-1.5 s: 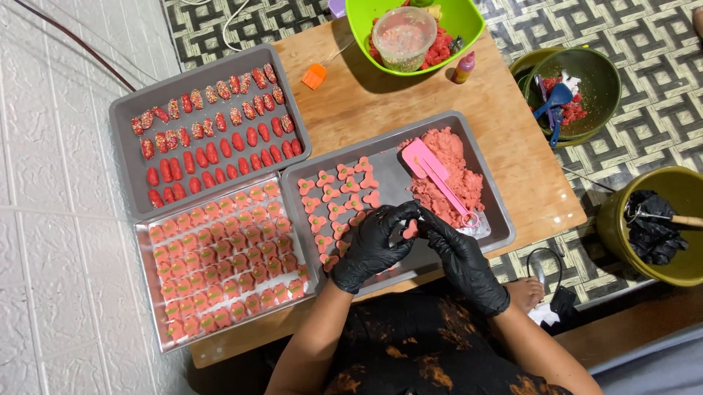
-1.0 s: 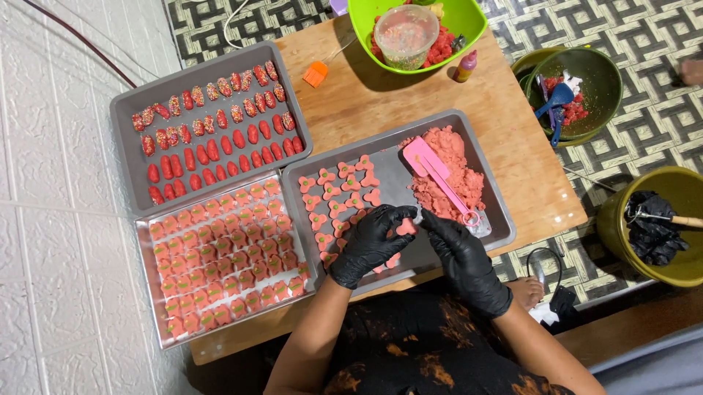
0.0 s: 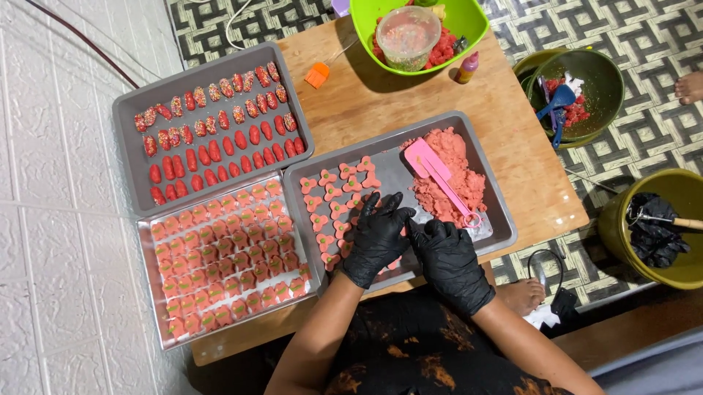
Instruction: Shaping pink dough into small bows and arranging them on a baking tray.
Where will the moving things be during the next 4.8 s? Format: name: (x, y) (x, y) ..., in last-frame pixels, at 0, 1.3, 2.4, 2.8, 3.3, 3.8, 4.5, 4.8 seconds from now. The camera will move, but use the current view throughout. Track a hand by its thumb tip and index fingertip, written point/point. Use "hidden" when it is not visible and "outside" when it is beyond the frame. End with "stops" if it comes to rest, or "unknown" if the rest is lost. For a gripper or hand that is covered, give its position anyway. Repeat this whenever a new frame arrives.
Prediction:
right hand: (415, 240)/(423, 217) (414, 250)/(410, 239) (425, 253)/(414, 236) (422, 252)/(412, 235) (426, 252)/(415, 241) (417, 257)/(413, 239) stops

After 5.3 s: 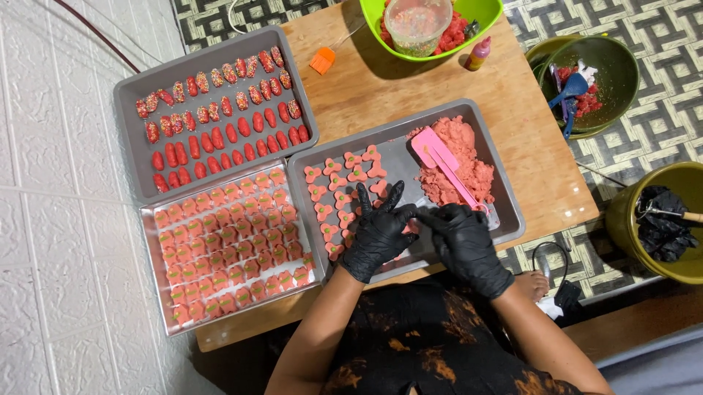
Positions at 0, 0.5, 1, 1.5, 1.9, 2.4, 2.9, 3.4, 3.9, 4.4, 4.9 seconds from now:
pink dough bow: (410, 227) (405, 226) (407, 221) (401, 207) (395, 188) (385, 152) (386, 147) stops
left hand: (416, 237)/(421, 207) (378, 211)/(367, 181) (361, 210)/(335, 178) (358, 211)/(328, 178) (351, 216)/(326, 186) (340, 225)/(322, 202) (355, 224)/(341, 197) (367, 226)/(359, 202) (362, 222)/(349, 195) stops
right hand: (430, 236)/(421, 223) (419, 242)/(420, 216) (409, 239)/(416, 218) (407, 215)/(411, 201) (400, 188)/(408, 179) (398, 143)/(399, 128) (397, 152)/(399, 133) (429, 192)/(430, 175) (434, 193)/(431, 177) (612, 164)/(647, 140) (619, 200)/(627, 189)

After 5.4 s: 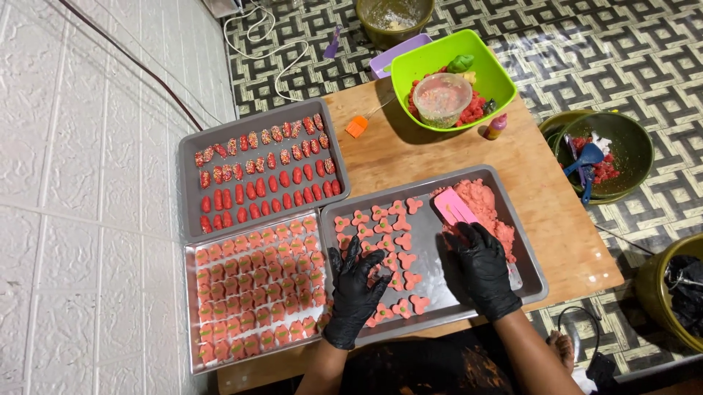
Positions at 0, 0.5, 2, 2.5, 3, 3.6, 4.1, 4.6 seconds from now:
right hand: (450, 252)/(444, 232) (448, 254)/(440, 237) (460, 238)/(448, 224) (455, 243)/(459, 243) (445, 240)/(447, 234) (450, 255)/(445, 232) (452, 260)/(447, 239) (464, 263)/(452, 250)

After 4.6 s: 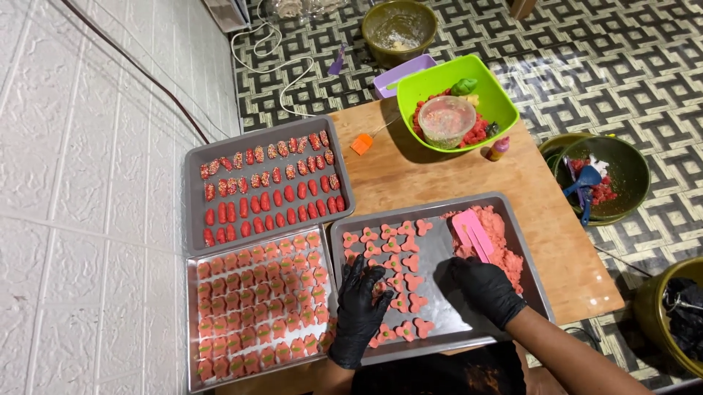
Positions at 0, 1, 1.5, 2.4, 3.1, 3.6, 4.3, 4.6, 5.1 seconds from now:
ball of pink dough: hidden hidden hidden hidden hidden hidden (447, 271) (448, 266) (450, 256)
right hand: (465, 282)/(454, 268) (457, 275)/(458, 262) (454, 271)/(452, 260) (456, 290)/(449, 267) (444, 272)/(443, 256) (445, 281)/(440, 260) (456, 280)/(444, 260) (454, 273)/(447, 263) (454, 265)/(446, 252)

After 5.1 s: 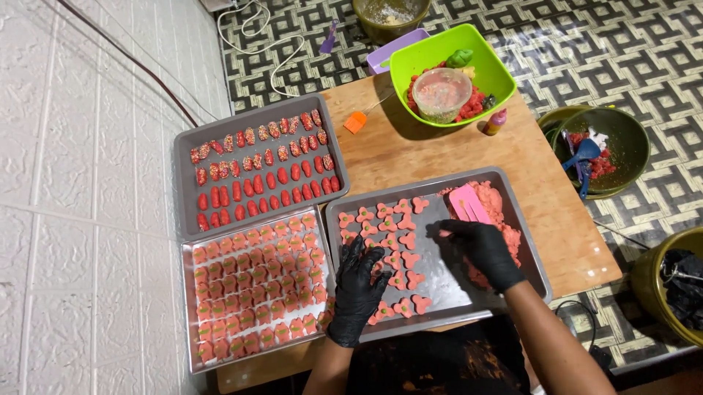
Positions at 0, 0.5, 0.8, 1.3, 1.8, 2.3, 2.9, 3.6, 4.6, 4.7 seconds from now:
ball of pink dough: (446, 233) (476, 248) (474, 245) (468, 242) (479, 258) (480, 250) (480, 254) (480, 260) (490, 250) (482, 258)
left hand: (389, 271)/(379, 247) (391, 270)/(380, 247) (391, 271)/(380, 247) (389, 271)/(378, 247) (390, 272)/(380, 248) (390, 270)/(380, 246) (391, 271)/(381, 246) (391, 271)/(381, 246) (449, 269)/(458, 246) (445, 269)/(453, 246)
right hand: (450, 242)/(442, 229) (477, 229)/(470, 215) (494, 222)/(484, 253) (473, 230)/(459, 223) (499, 227)/(489, 259) (483, 235)/(468, 231) (490, 229)/(485, 266) (497, 226)/(478, 245) (491, 249)/(495, 231) (481, 257)/(488, 236)

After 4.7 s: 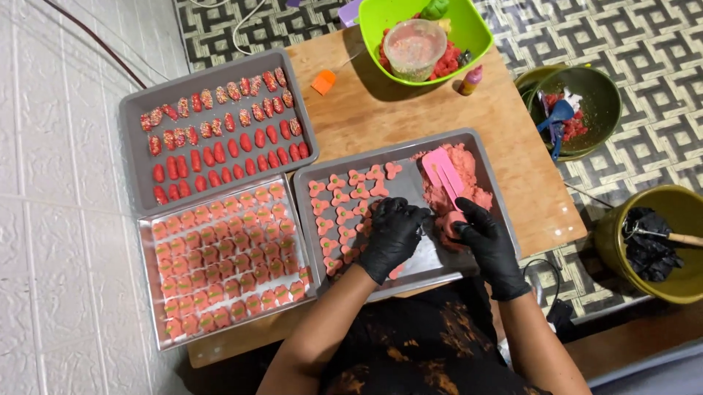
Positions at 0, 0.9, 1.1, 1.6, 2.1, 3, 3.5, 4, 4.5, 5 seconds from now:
ball of pink dough: (455, 223) (426, 225) (434, 223) (423, 228) (419, 233) (421, 234) (429, 218) (414, 233) hidden hidden
left hand: (419, 235)/(427, 212) (410, 243)/(412, 212) (441, 242)/(428, 208) (432, 227)/(430, 225) (422, 231)/(426, 228) (423, 237)/(423, 230) (376, 198)/(380, 184) (383, 211)/(387, 197) (470, 231)/(451, 184) (468, 237)/(449, 187)
right hand: (453, 222)/(462, 201) (431, 221)/(427, 212) (444, 217)/(443, 204) (428, 236)/(436, 213) (426, 239)/(428, 215) (427, 234)/(426, 218) (432, 215)/(425, 200) (412, 225)/(406, 212) (510, 198)/(513, 180) (521, 202)/(520, 185)

